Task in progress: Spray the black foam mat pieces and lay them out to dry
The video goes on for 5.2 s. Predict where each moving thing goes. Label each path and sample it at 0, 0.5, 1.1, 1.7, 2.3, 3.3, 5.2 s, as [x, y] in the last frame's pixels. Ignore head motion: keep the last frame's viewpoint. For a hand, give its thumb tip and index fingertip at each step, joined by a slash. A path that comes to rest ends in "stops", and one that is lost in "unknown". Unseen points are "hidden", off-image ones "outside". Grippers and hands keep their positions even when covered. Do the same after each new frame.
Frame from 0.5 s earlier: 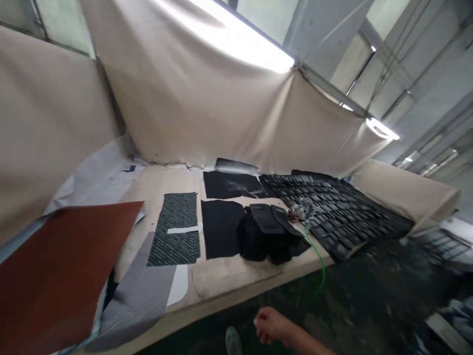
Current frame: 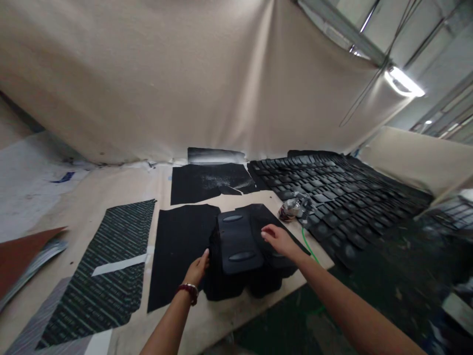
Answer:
stack of black foam mat pieces: [240, 247] [242, 236] [233, 239] [228, 242] [230, 234] [248, 239] [278, 217]
stack of black foam mat pieces: [225, 283] [215, 277] [213, 271] [204, 269] [216, 249] stops
left hand: [209, 250]/[212, 258] [221, 237]/[229, 249] [218, 238]/[230, 249] [210, 245]/[221, 254] [213, 240]/[218, 245] [233, 231]/[232, 221] [242, 238]/[240, 234]
right hand: [262, 233]/[262, 232] [246, 239]/[245, 225] [237, 241]/[236, 229] [230, 245]/[228, 231] [229, 245]/[226, 229] [253, 226]/[259, 218] [269, 232]/[271, 226]

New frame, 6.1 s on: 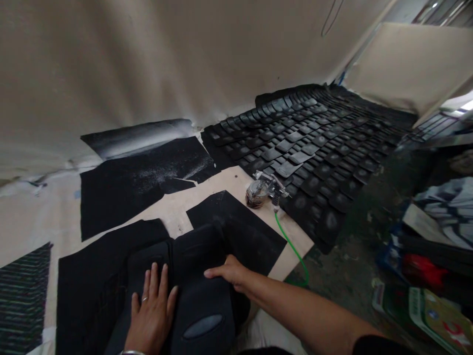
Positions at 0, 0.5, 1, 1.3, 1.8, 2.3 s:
stack of black foam mat pieces: [211, 285] [217, 290] [207, 291] [216, 280] [222, 272] [238, 266]
left hand: [173, 290]/[166, 267] [174, 292]/[163, 271] [175, 291]/[158, 274] [175, 291]/[158, 275] [175, 293]/[160, 275] [171, 297]/[164, 279]

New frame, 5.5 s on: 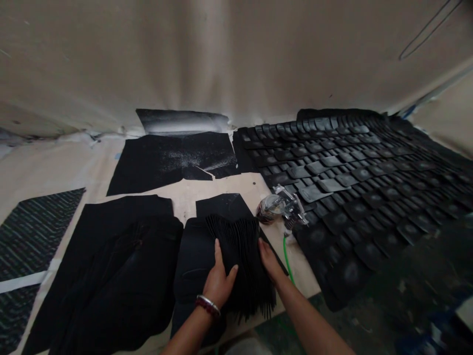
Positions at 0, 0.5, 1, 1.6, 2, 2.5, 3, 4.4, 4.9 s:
stack of black foam mat pieces: [225, 271] [220, 270] [214, 272] [213, 283] [213, 288] [217, 280] [208, 280] [200, 275] [212, 267]
stack of black foam mat pieces: [122, 284] [122, 284] [122, 284] [122, 284] [122, 284] [122, 284] [122, 284] [122, 284] [121, 294]
left hand: [233, 264]/[218, 244] [190, 248]/[180, 237] [182, 304]/[171, 285] [175, 316]/[178, 315] unknown
right hand: [258, 241]/[256, 239] [258, 247]/[258, 247] [227, 225]/[232, 214] [175, 244]/[182, 234] [177, 249]/[178, 238] [182, 257]/[177, 245] [203, 238]/[206, 220] unknown

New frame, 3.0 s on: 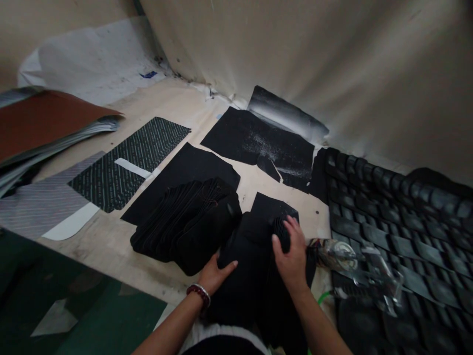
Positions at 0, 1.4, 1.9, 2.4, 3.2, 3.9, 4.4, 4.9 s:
stack of black foam mat pieces: [259, 276] [264, 270] [255, 261] [254, 260] [256, 262] [250, 254] [273, 270] [282, 269]
stack of black foam mat pieces: [188, 223] [188, 223] [180, 223] [175, 218] [203, 229] [200, 221] [208, 221] [208, 221]
left hand: [235, 263]/[225, 257] [226, 230]/[223, 220] [158, 196]/[148, 211] [185, 195]/[185, 203] [217, 199]/[215, 183] [204, 207]/[204, 192] [256, 252]/[259, 228] [297, 296]/[310, 275]

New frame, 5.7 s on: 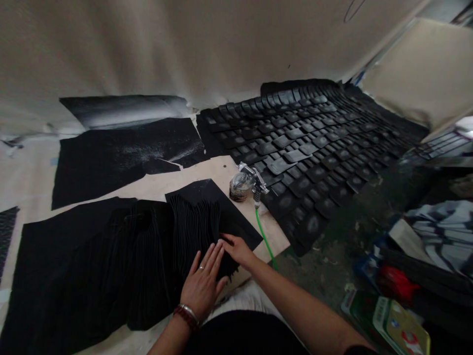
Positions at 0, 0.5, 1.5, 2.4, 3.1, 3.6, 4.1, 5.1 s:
stack of black foam mat pieces: [192, 242] [200, 242] [201, 238] [199, 242] [198, 242] [196, 243] [194, 237] [190, 239]
left hand: [225, 277]/[226, 250] [227, 275]/[229, 251] [225, 276]/[226, 252] [225, 277]/[222, 250] [215, 273]/[215, 250] unknown
right hand: [220, 241]/[219, 235] [227, 239]/[224, 237] [229, 246]/[227, 240] [223, 258]/[224, 244] [220, 262]/[220, 248] [221, 257]/[217, 251] [222, 256]/[214, 253] [206, 268]/[208, 257]

